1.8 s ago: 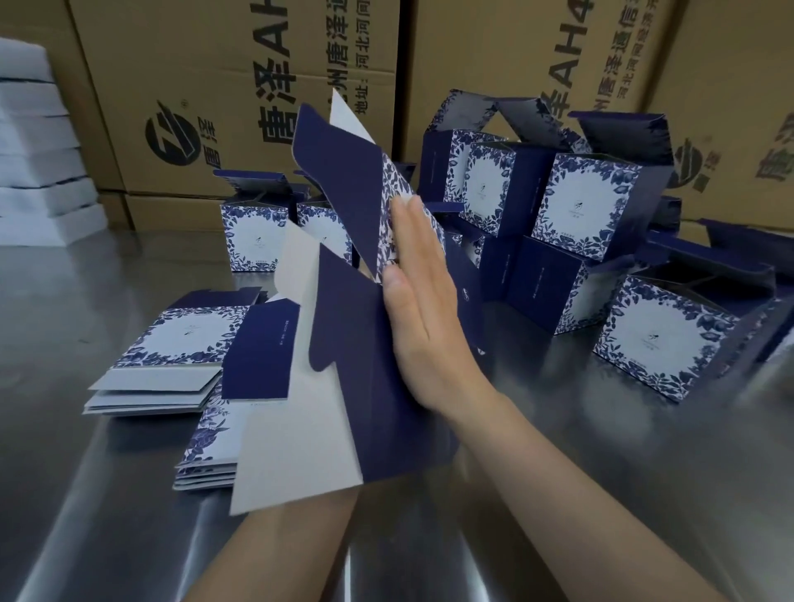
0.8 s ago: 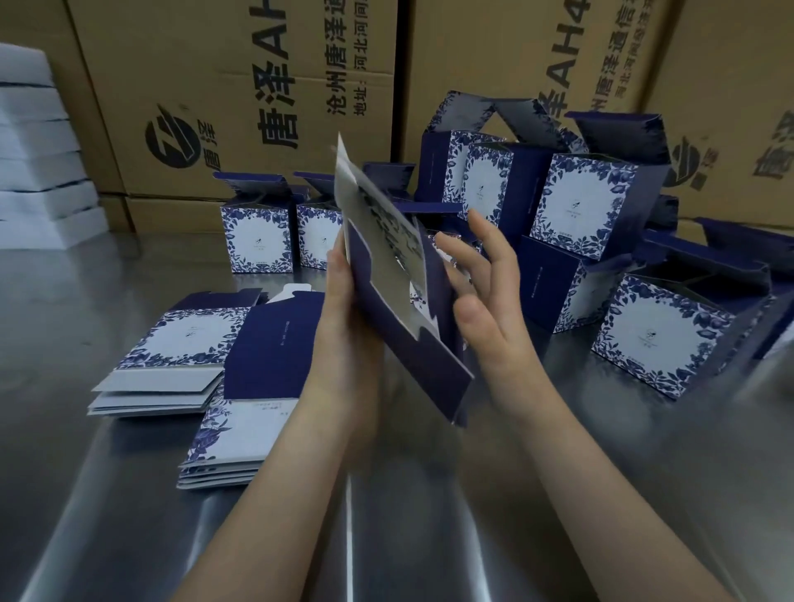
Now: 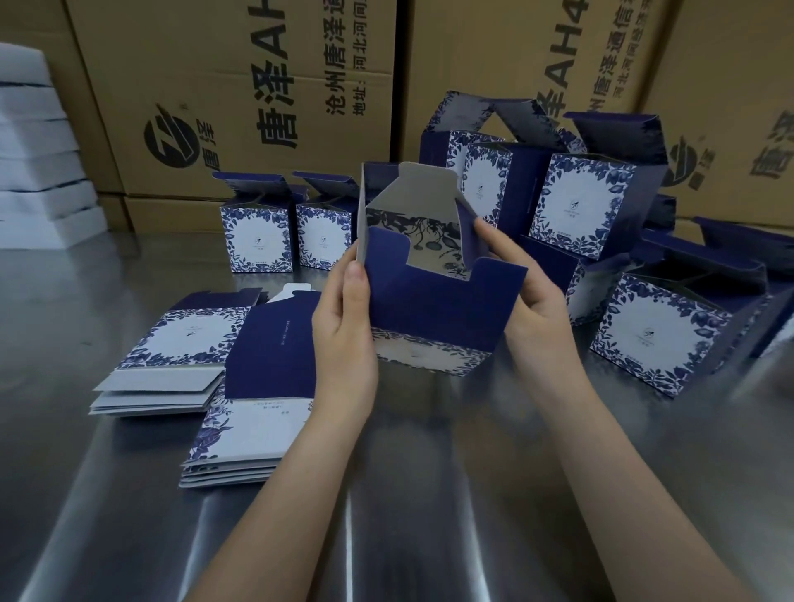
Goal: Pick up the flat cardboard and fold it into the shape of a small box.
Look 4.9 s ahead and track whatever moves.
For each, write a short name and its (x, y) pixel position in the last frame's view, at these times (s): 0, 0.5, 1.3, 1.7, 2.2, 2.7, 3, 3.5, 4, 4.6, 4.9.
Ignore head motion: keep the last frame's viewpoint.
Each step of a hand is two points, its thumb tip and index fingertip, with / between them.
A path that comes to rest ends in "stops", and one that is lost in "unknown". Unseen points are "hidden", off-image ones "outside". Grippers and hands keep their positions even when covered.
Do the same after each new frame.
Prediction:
navy and white floral cardboard box: (432, 273) (441, 274) (442, 274) (438, 276) (438, 275) (439, 274) (445, 276) (473, 284) (473, 295) (463, 297) (452, 295)
left hand: (353, 257)/(363, 243) (356, 271)/(364, 245) (393, 284)/(362, 239) (388, 292)/(359, 249) (420, 307)/(374, 246) (414, 317)/(377, 245) (418, 317)/(383, 235) (439, 335)/(423, 252) (435, 344)/(440, 267) (413, 310)/(421, 267) (401, 308)/(395, 266)
right hand: (470, 270)/(476, 222) (502, 256)/(506, 220) (475, 283)/(512, 219) (469, 292)/(506, 221) (451, 312)/(496, 223) (454, 325)/(497, 225) (459, 306)/(502, 219) (515, 269)/(516, 217) (547, 289)/(513, 227) (497, 289)/(504, 230) (483, 279)/(519, 243)

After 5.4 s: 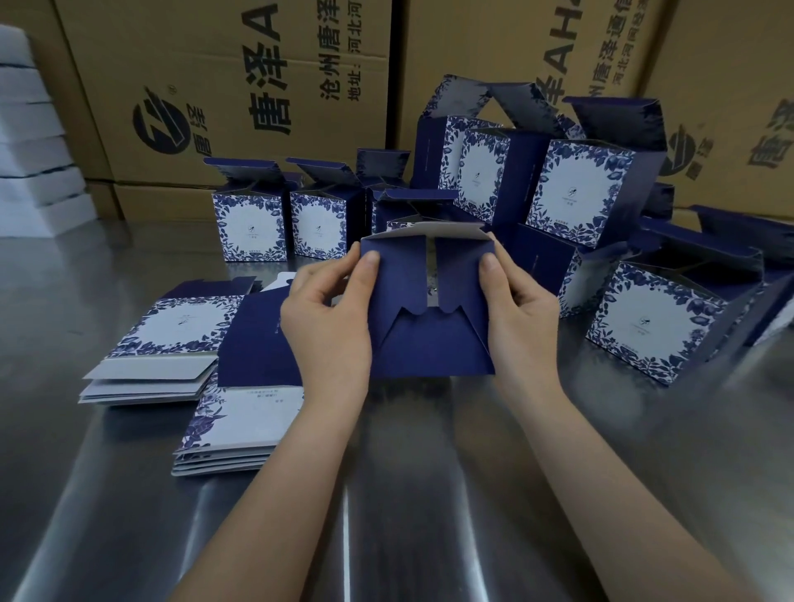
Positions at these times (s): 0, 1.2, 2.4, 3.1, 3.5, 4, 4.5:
navy and white floral cardboard box: (429, 300) (429, 293) (442, 268) (442, 275) (442, 275) (449, 278) (449, 286)
left hand: (367, 256)/(362, 246) (369, 261)/(362, 235) (386, 265)/(368, 208) (391, 294)/(380, 222) (389, 314)/(386, 225) (397, 311)/(392, 216) (406, 289)/(389, 218)
right hand: (485, 257)/(485, 233) (483, 267)/(484, 227) (500, 266)/(501, 203) (494, 292)/(495, 216) (496, 307)/(487, 220) (496, 295)/(503, 196) (492, 278)/(499, 224)

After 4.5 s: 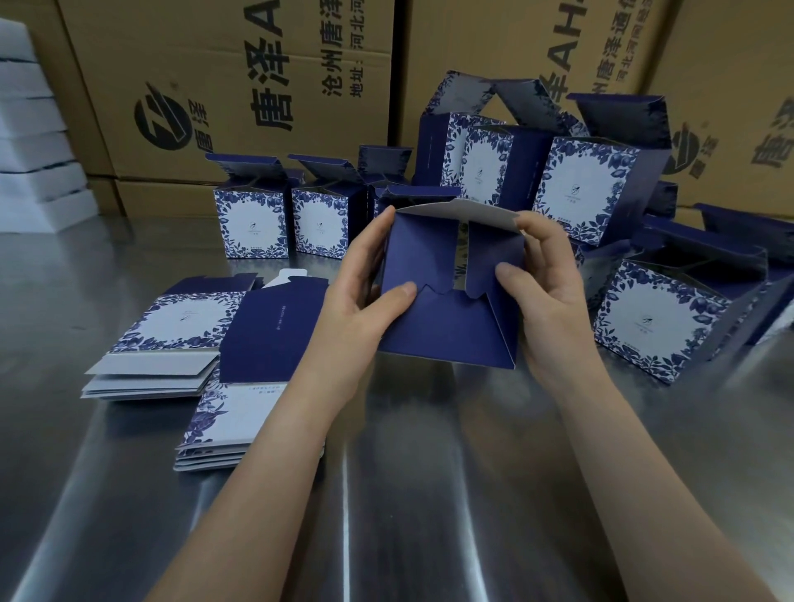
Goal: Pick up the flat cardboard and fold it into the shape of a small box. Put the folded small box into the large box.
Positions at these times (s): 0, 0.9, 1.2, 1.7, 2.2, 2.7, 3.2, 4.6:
navy and white floral cardboard box: (452, 283) (447, 292) (443, 298) (438, 308) (436, 305) (436, 298) (417, 278) (389, 259)
left hand: (409, 286)/(392, 214) (411, 289)/(418, 227) (426, 301)/(403, 222) (422, 302)/(393, 222) (423, 300)/(390, 212) (426, 299)/(402, 217) (459, 321)/(445, 228) (336, 271)/(326, 256)
right hand: (495, 275)/(503, 221) (457, 291)/(476, 249) (447, 301)/(479, 217) (442, 301)/(468, 245) (440, 303)/(467, 239) (435, 289)/(453, 233) (441, 286)/(459, 250) (422, 286)/(461, 228)

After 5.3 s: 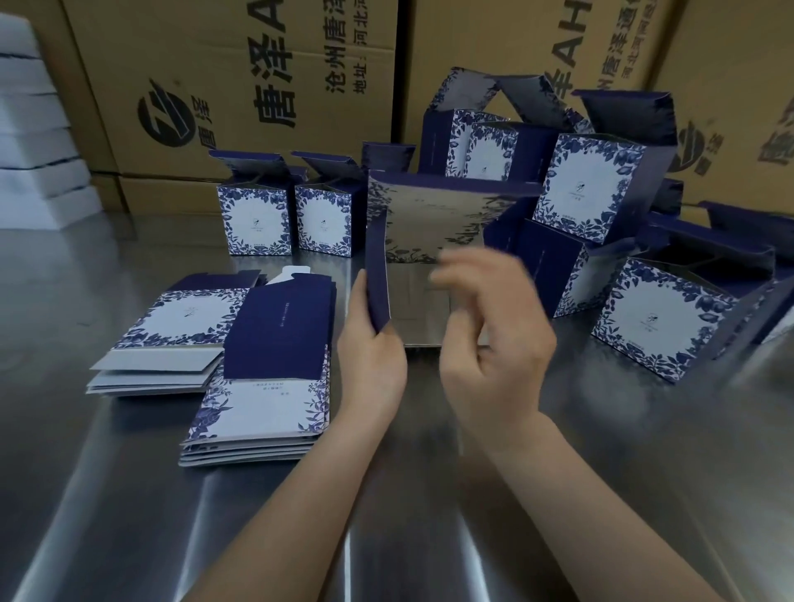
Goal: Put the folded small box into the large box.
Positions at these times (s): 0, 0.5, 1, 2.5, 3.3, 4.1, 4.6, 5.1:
navy and white floral cardboard box: (432, 273) (436, 287) (437, 290) (431, 300) (435, 290) (435, 294) (436, 292) (438, 287)
left hand: (389, 312)/(369, 268) (374, 331)/(368, 278) (373, 333)/(368, 283) (371, 337)/(364, 289) (373, 326)/(373, 293) (375, 326)/(365, 280) (373, 328)/(365, 279) (381, 330)/(362, 272)
right hand: (470, 298)/(437, 270) (394, 326)/(396, 329) (380, 320)/(387, 331) (380, 334)/(382, 350) (377, 333)/(378, 312) (386, 304)/(392, 309) (382, 303)/(386, 314) (386, 295)/(389, 311)

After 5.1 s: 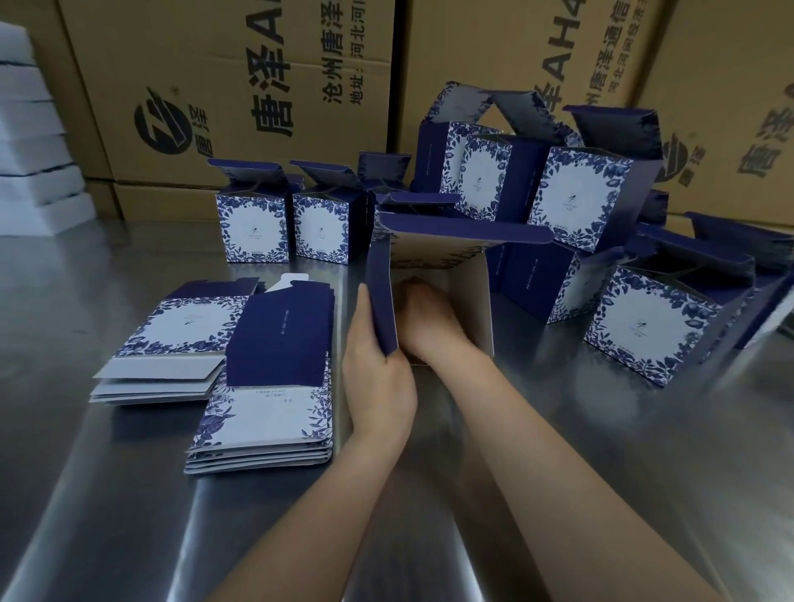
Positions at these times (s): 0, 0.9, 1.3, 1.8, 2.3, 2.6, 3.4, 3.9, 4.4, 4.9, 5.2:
navy and white floral cardboard box: (437, 295) (447, 309) (457, 323) (447, 351) (437, 355) (437, 356) (434, 355) (436, 350) (424, 332) stops
left hand: (381, 337)/(363, 281) (382, 315)/(378, 242) (415, 273)/(412, 247) (396, 309)/(416, 285) (389, 299)/(403, 291) (386, 299)/(397, 302) (390, 321)/(399, 299) (391, 308)/(395, 277) (385, 304)/(388, 264) (382, 308)/(393, 294) (384, 305)/(398, 283)
right hand: (385, 303)/(389, 319) (489, 262)/(483, 243) (494, 268)/(482, 263) (475, 288)/(480, 264) (461, 294)/(454, 300) (462, 295)/(454, 302) (465, 309)/(446, 296) (468, 291)/(479, 278) (464, 292)/(463, 268) (463, 299)/(452, 283) (463, 294)/(450, 280)

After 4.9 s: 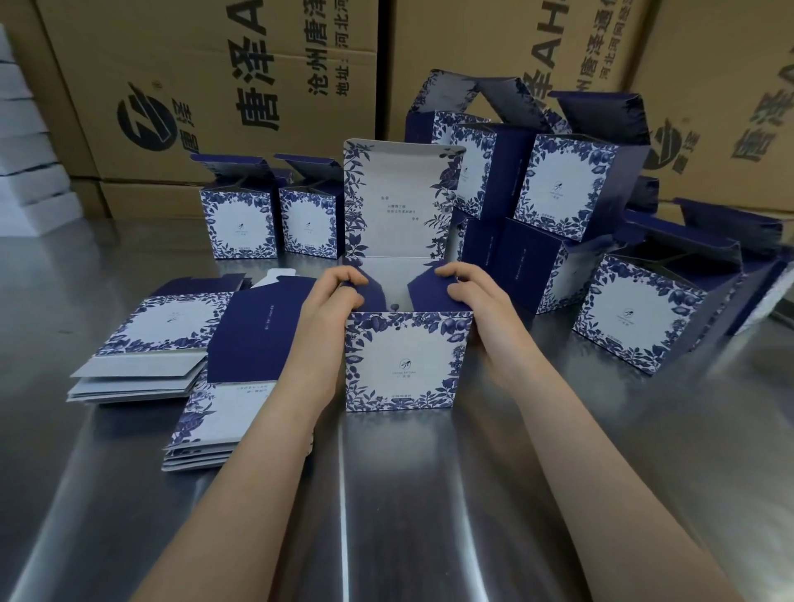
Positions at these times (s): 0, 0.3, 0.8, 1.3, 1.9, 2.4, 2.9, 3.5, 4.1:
navy and white floral cardboard box: (406, 325) (406, 324) (415, 332) (415, 339) (418, 345) (417, 342) (408, 327) (403, 317) (400, 318)
left hand: (361, 301)/(372, 287) (363, 298)/(377, 276) (365, 274)/(386, 282) (351, 292)/(348, 242) (354, 297)/(366, 274) (363, 291)/(371, 266) (348, 263)/(369, 268) (381, 292)/(389, 275) (390, 297)/(392, 281)
right hand: (445, 291)/(433, 274) (445, 285)/(432, 271) (449, 273)/(440, 269) (461, 281)/(460, 245) (464, 275)/(444, 262) (462, 282)/(451, 262) (475, 270)/(450, 267) (440, 292)/(432, 275) (433, 294)/(429, 282)

